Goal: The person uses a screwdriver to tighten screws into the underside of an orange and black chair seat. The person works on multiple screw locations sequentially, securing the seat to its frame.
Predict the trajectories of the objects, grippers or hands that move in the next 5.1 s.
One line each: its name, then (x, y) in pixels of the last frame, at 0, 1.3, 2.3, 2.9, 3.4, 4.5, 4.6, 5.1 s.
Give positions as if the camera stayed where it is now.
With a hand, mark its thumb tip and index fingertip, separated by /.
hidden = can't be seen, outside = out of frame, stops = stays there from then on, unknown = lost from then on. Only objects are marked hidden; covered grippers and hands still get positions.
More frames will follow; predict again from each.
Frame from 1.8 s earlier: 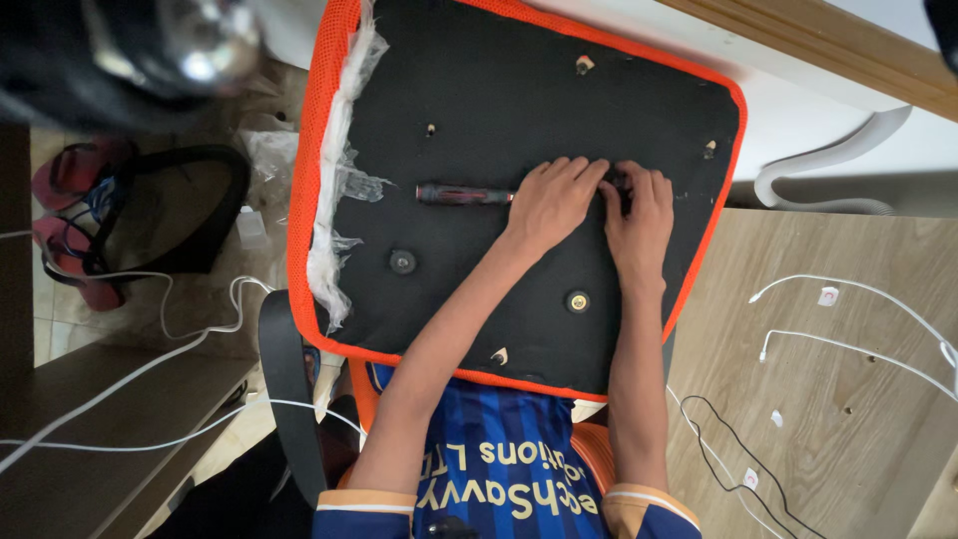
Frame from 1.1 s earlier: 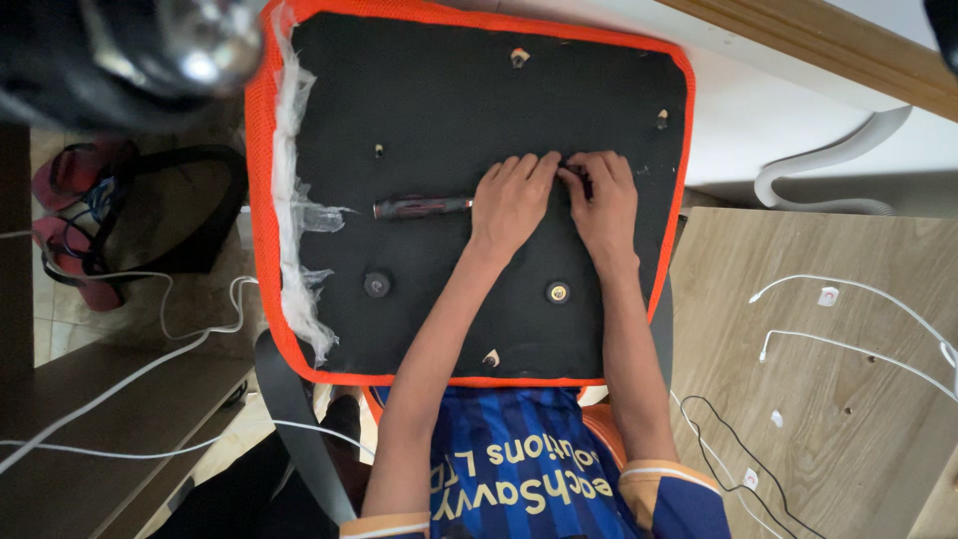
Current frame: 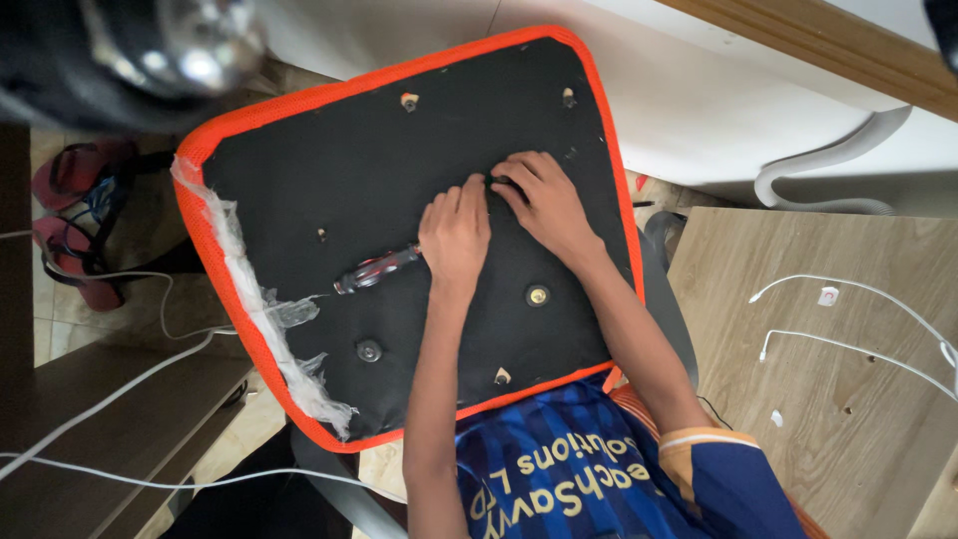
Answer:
orange and black chair seat: (419, 232) (399, 240) (400, 242) (411, 242) (411, 241) (405, 243) (404, 242) (397, 244)
small dark screw: (494, 180) (468, 188) (489, 190) (499, 188) (501, 186) (489, 186) (489, 184) (478, 185)
left hand: (478, 186)/(476, 174) (456, 195)/(454, 184) (471, 200)/(469, 189) (481, 197)/(481, 184) (480, 197)/(480, 182) (472, 194)/(467, 185) (468, 194)/(466, 185) (444, 201)/(446, 182)
right hand: (498, 188)/(498, 173) (473, 197)/(475, 179) (488, 201)/(490, 181) (499, 198)/(501, 179) (499, 198)/(501, 176) (491, 195)/(490, 177) (488, 194)/(489, 176) (480, 199)/(474, 175)

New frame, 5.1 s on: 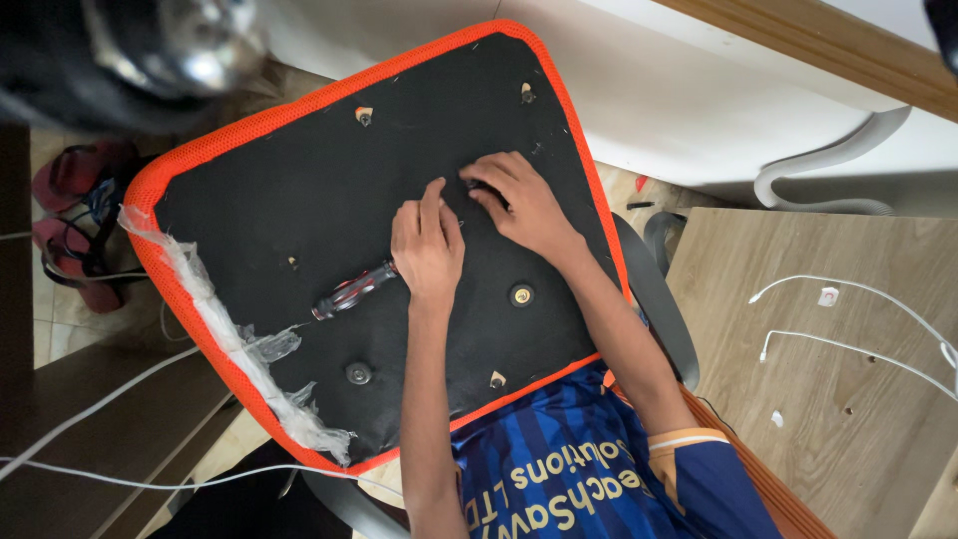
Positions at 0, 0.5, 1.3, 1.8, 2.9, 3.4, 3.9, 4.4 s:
red and black screwdriver: (379, 275) (379, 275) (379, 275) (379, 275) (525, 165) (518, 188) (495, 207) (481, 185)
left hand: (436, 200)/(437, 180) (433, 209)/(434, 179) (429, 214)/(434, 186) (417, 230)/(419, 210) (456, 200)/(451, 188) (462, 200)/(458, 185) (467, 197)/(473, 190) (474, 203)/(467, 183)
right hand: (472, 197)/(465, 172) (468, 197)/(471, 170) (468, 193)/(472, 175) (466, 248)/(449, 221) (501, 190)/(498, 190) (484, 189)/(482, 194) (469, 203)/(474, 188) (479, 192)/(479, 180)

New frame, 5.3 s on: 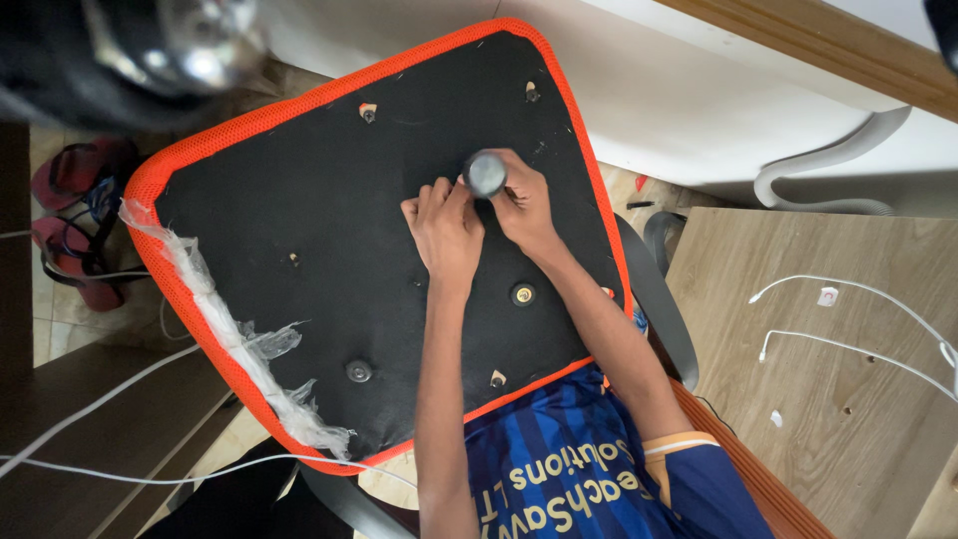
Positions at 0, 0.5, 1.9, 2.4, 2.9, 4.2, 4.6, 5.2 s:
red and black screwdriver: (484, 177) (490, 186) (477, 175) (502, 165) (495, 157) (490, 183) (506, 155) (497, 150)
left hand: (466, 194)/(470, 191) (466, 198)/(471, 188) (471, 191)/(466, 186) (472, 189)/(470, 172) (472, 185)/(471, 173) (464, 192)/(469, 187) stops
right hand: (477, 185)/(471, 175) (469, 187)/(472, 173) (466, 181)/(480, 177) (469, 180)/(478, 169) (469, 178)/(472, 169) (474, 184)/(467, 177) (504, 192)/(485, 143) (470, 175)/(469, 158)

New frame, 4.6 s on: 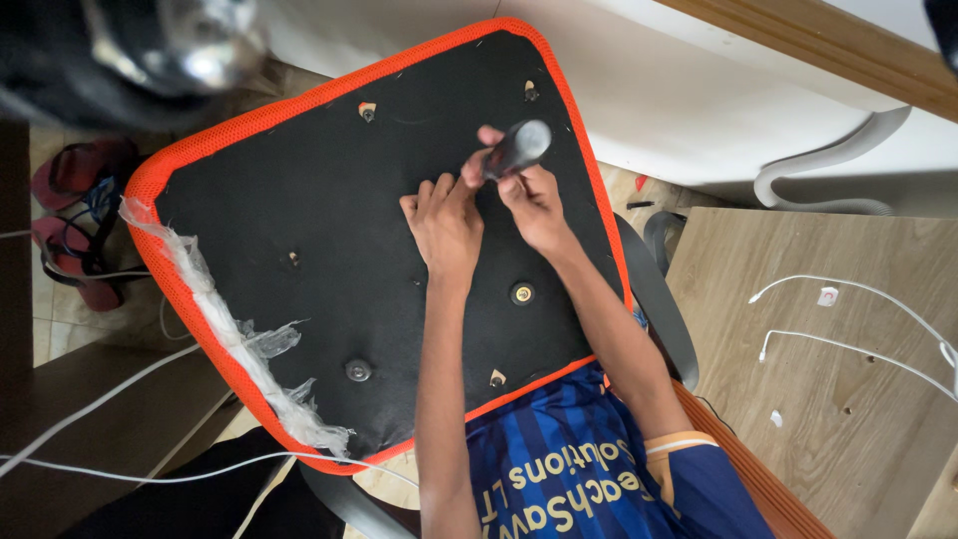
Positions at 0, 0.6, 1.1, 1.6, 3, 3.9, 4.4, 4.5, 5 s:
red and black screwdriver: (507, 156) (497, 151) (474, 178) (509, 163) (480, 171) (490, 166) (480, 162) (483, 162) (448, 185)
left hand: (466, 188)/(471, 183) (465, 194)/(469, 184) (466, 192)/(469, 197) (463, 194)/(469, 190) (460, 194)/(465, 197) (457, 196)/(467, 187) (462, 195)/(465, 189) (461, 196)/(466, 188) (474, 203)/(470, 203)
right hand: (505, 193)/(486, 143) (470, 176)/(469, 158) (470, 186)/(459, 167) (496, 186)/(473, 154) (477, 187)/(460, 176) (469, 183)/(465, 171) (467, 181)/(458, 170) (467, 179)/(459, 168) (452, 198)/(453, 166)

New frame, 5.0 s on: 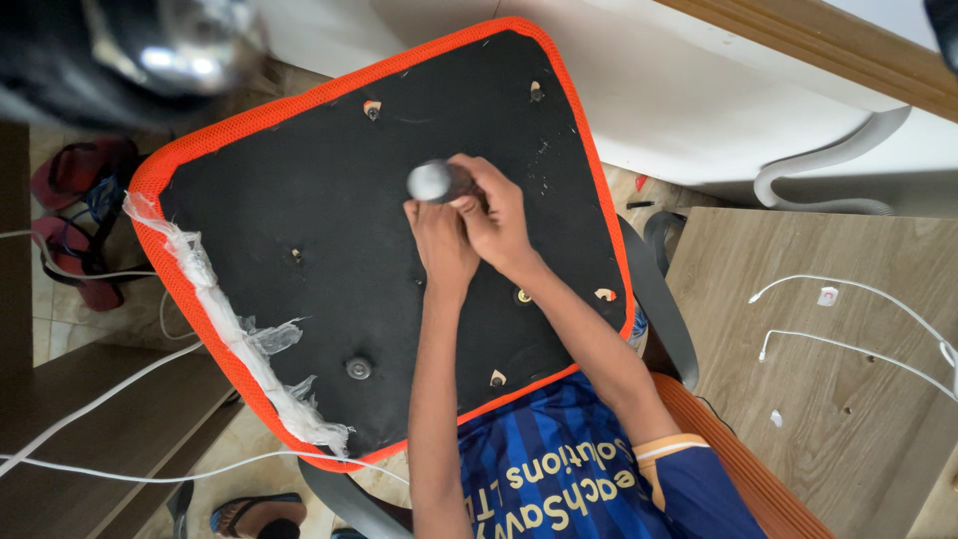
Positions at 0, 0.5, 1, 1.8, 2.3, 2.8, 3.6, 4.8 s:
orange and black chair seat: (391, 240) (391, 240) (420, 230) (445, 237) (457, 236) (455, 233) (454, 233) (492, 241)
red and black screwdriver: (446, 183) (417, 182) (384, 217) (380, 214) (355, 201) (357, 198) (386, 149) (412, 159)
small dark screw: (296, 255) (296, 255) (315, 237) (340, 228) (346, 226) (346, 223) (349, 220) hidden
left hand: (474, 200)/(470, 200) (390, 231)/(383, 205) (312, 244)/(299, 233) (341, 226)/(336, 210) (364, 221)/(339, 208) (359, 221)/(342, 206) (364, 217)/(350, 198) (397, 195)/(396, 166)
right hand: (450, 196)/(451, 164) (407, 208)/(424, 197) (385, 232)/(394, 213) (379, 226)/(388, 210) (353, 215)/(360, 197) (352, 213)/(357, 195) (389, 173)/(373, 171) (396, 180)/(394, 158)

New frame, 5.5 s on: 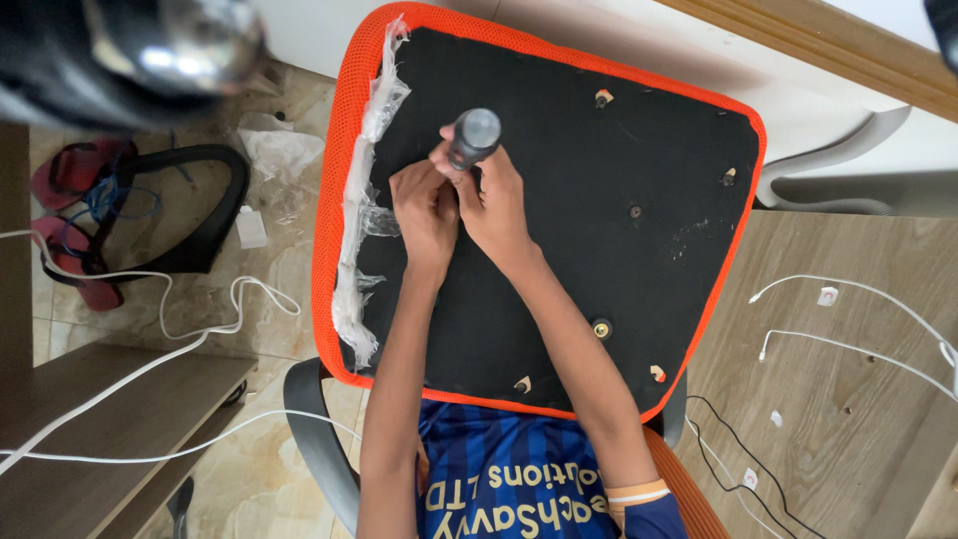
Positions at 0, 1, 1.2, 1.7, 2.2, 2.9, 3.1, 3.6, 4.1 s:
red and black screwdriver: (469, 145) (481, 138) (485, 131) (433, 133) (473, 136) (462, 140) (448, 149) (451, 153) (470, 125)
left hand: (443, 183)/(453, 168) (452, 169)/(457, 151) (446, 165)/(447, 149) (447, 175)/(444, 151) (438, 173)/(449, 149) (444, 169)/(452, 157) (443, 167)/(445, 158) (448, 178)/(450, 160) (465, 165)/(474, 148)
right hand: (443, 160)/(452, 136) (452, 156)/(449, 148) (451, 157)/(456, 150) (442, 158)/(446, 148) (452, 157)/(440, 142) (449, 159)/(445, 149) (448, 158)/(453, 151) (449, 161)/(451, 150) (468, 153)/(470, 142)

